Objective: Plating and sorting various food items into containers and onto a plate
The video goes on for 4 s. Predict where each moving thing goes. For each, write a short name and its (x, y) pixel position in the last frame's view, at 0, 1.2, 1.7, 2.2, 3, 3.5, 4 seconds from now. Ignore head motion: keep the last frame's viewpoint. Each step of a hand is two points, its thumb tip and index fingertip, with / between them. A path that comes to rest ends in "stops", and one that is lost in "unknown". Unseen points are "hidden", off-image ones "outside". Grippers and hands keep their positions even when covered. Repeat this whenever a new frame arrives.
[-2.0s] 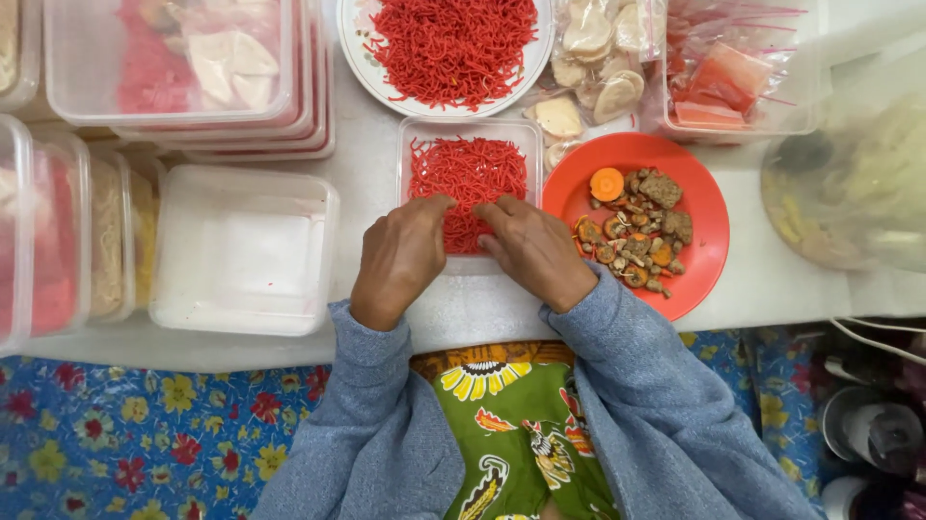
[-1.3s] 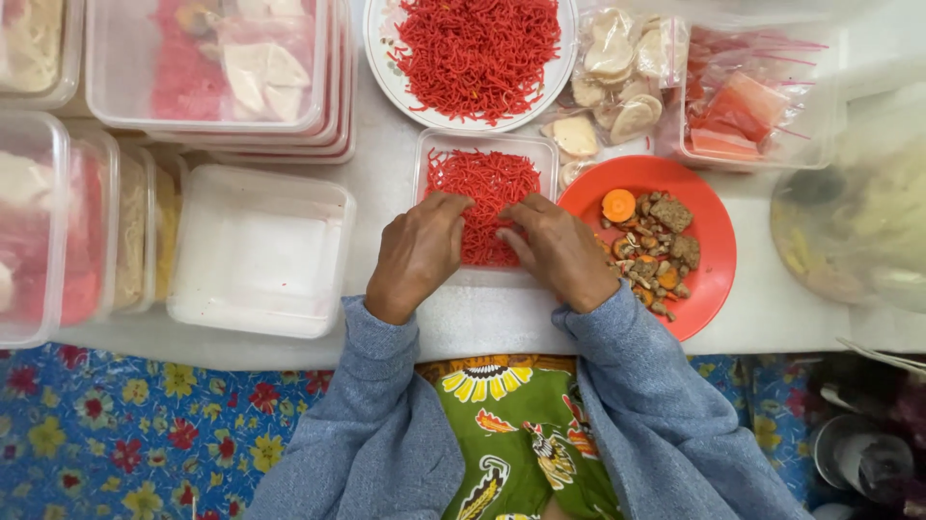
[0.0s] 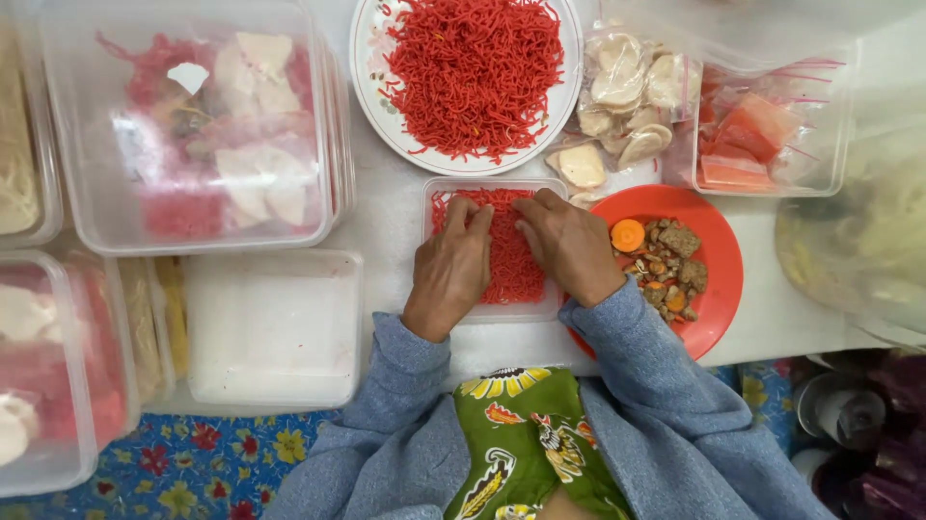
small portion of red noodles: (499, 248) (514, 260) (510, 266) stops
left hand: (486, 239)/(491, 211) (503, 222)/(501, 211) (500, 227)/(498, 221) (488, 234)/(492, 219) (488, 239)/(486, 224) (495, 225)/(496, 215) (489, 243)/(490, 222)
right hand: (522, 224)/(516, 203) (531, 233)/(524, 208) (527, 228)/(528, 221) (525, 238)/(522, 220) (519, 237)/(517, 217) stops

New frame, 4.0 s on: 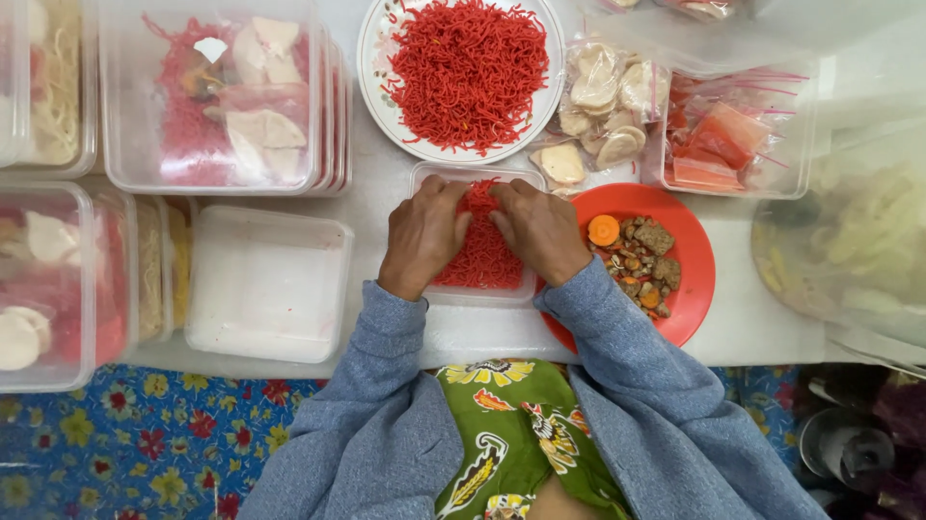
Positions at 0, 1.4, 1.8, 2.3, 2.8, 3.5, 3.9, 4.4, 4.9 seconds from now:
left hand: (464, 217)/(466, 198) (444, 210)/(446, 192) (441, 212)/(448, 203) (432, 218)/(444, 205) (428, 240)/(445, 227) (432, 241)/(449, 217) (439, 237)/(456, 217) (435, 243)/(449, 222) (436, 244)/(450, 222)
right hand: (497, 215)/(492, 194) (492, 230)/(489, 206) (480, 218)/(476, 203) (481, 218)/(475, 191) (481, 223)/(475, 199) (485, 232)/(480, 212) (479, 236)/(471, 213) (483, 240)/(476, 220) (485, 237)/(480, 217)

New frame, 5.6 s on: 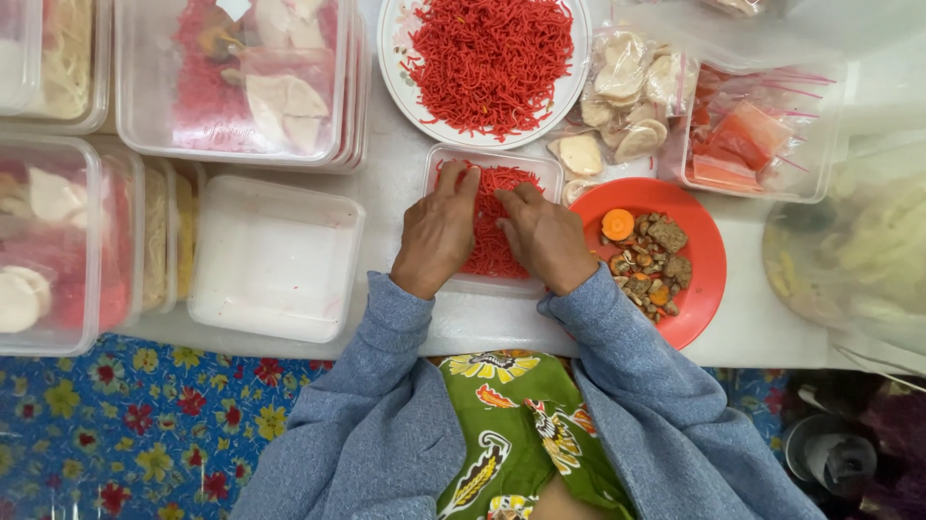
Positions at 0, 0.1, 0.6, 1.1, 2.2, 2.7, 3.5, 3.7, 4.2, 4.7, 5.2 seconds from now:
left hand: (455, 219)/(476, 187) (458, 223)/(477, 197) (457, 226)/(478, 197) (457, 226)/(484, 190) (457, 256)/(478, 252) (459, 238)/(472, 230) (476, 243)/(482, 238) (479, 253)/(483, 247) (480, 244)/(485, 231) (505, 244)/(503, 227) (512, 243)/(511, 231)
right hand: (506, 225)/(498, 196) (505, 226)/(498, 201) (500, 224)/(492, 197) (502, 226)/(499, 204) (507, 249)/(502, 238) (505, 250)/(501, 233) (508, 258)/(501, 234) (507, 265)/(502, 235) (503, 249)/(502, 232) (664, 223)/(669, 208) (699, 261)/(707, 240)

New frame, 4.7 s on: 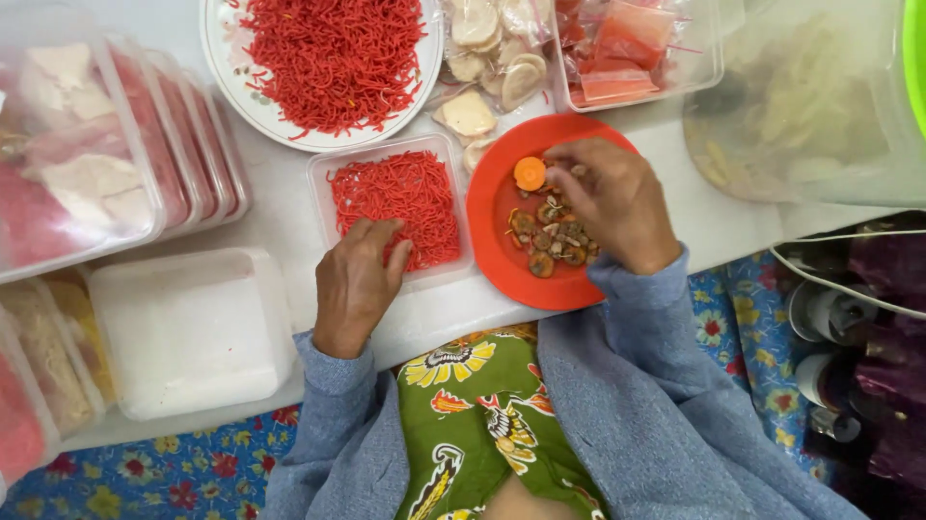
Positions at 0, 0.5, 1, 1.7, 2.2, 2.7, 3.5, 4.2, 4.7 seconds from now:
brown meat chunk: (599, 205) (603, 204) (607, 203) (442, 209) (368, 194) (374, 196) stops
left hand: (406, 245)/(400, 228) (415, 242)/(411, 229) (409, 239)/(406, 223) (353, 235)/(354, 218) (345, 239)/(343, 224) (361, 227)/(353, 208) (383, 221)/(380, 205) (515, 232)/(515, 226) (562, 202)/(563, 201)
right hand: (550, 173)/(548, 156) (612, 192)/(613, 168) (606, 220)/(611, 188) (438, 231)/(423, 194) (366, 213)/(351, 184) (380, 212)/(361, 180) (424, 205)/(413, 184) (621, 207)/(617, 193) (629, 222)/(619, 203)

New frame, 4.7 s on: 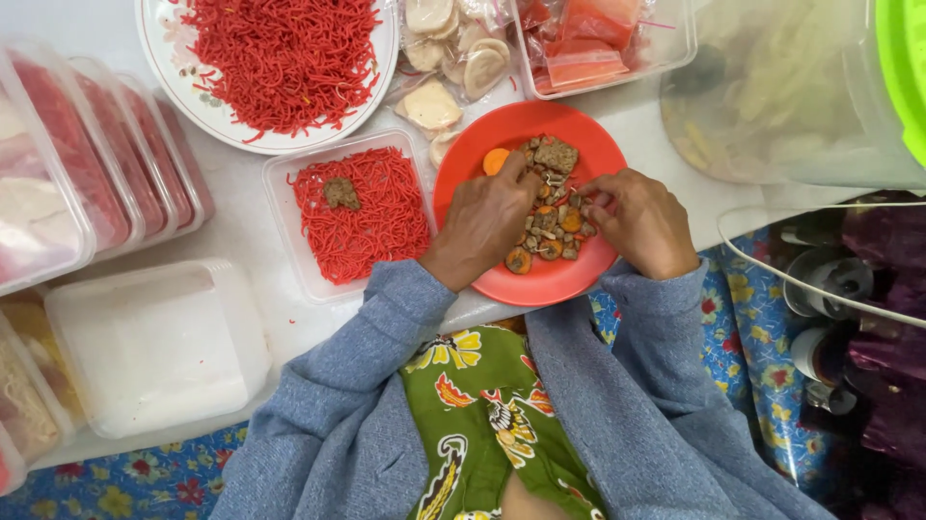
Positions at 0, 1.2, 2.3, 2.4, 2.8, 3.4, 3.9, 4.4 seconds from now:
small brown food sliver: hidden (584, 218) (366, 214) (353, 213) (341, 215) stops
left hand: (520, 198)/(521, 197) (525, 189)/(529, 184) (305, 241)/(301, 237) (303, 237)/(300, 236) (314, 235)/(310, 235) (319, 238)/(314, 236) (323, 235)/(321, 231) (415, 237)/(412, 231)
right hand: (594, 214)/(583, 194) (590, 226)/(593, 214) (354, 239)/(355, 228) (341, 242)/(342, 228) (334, 240)/(335, 224) (339, 233)/(339, 222) (344, 234)/(338, 221) (549, 188)/(553, 174)

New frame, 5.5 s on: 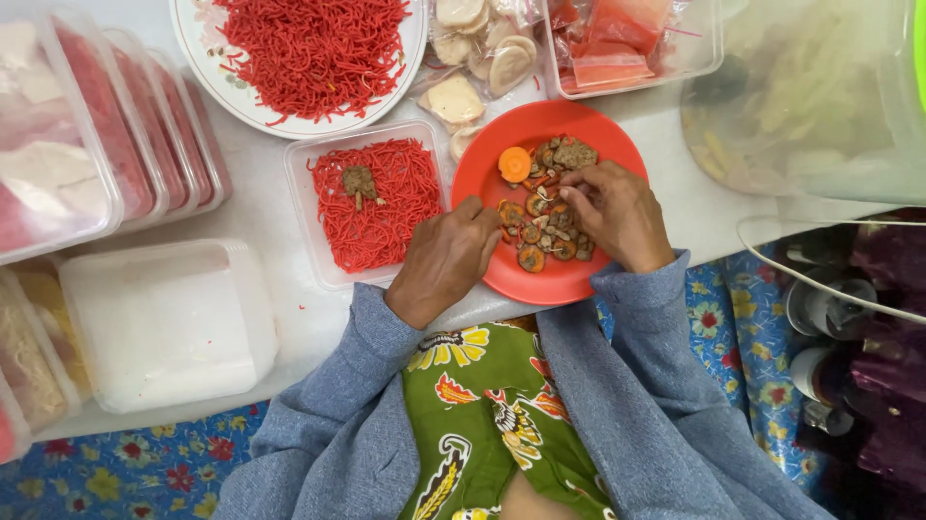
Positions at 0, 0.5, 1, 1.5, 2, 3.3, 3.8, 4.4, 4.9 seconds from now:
small brown and orange food slice: (561, 189) (477, 202) (366, 212) (361, 207) stops
small pale food bit: hidden hidden hidden hidden hidden hidden (533, 205) (441, 211) (350, 214)
left hand: (500, 236)/(490, 232) (389, 218)/(389, 206) (314, 234)/(308, 225) (325, 235)/(319, 221) (333, 230)/(325, 204) (352, 212)/(333, 181) (349, 217)/(336, 187) (328, 225)/(316, 198) (319, 235)/(308, 207)
right hand: (566, 194)/(563, 180) (470, 210)/(465, 195) (350, 224)/(346, 216) (359, 215)/(345, 201) (367, 218)/(350, 203) (420, 206)/(411, 184) (537, 209)/(531, 194) (447, 217)/(436, 203) (363, 222)/(351, 212)

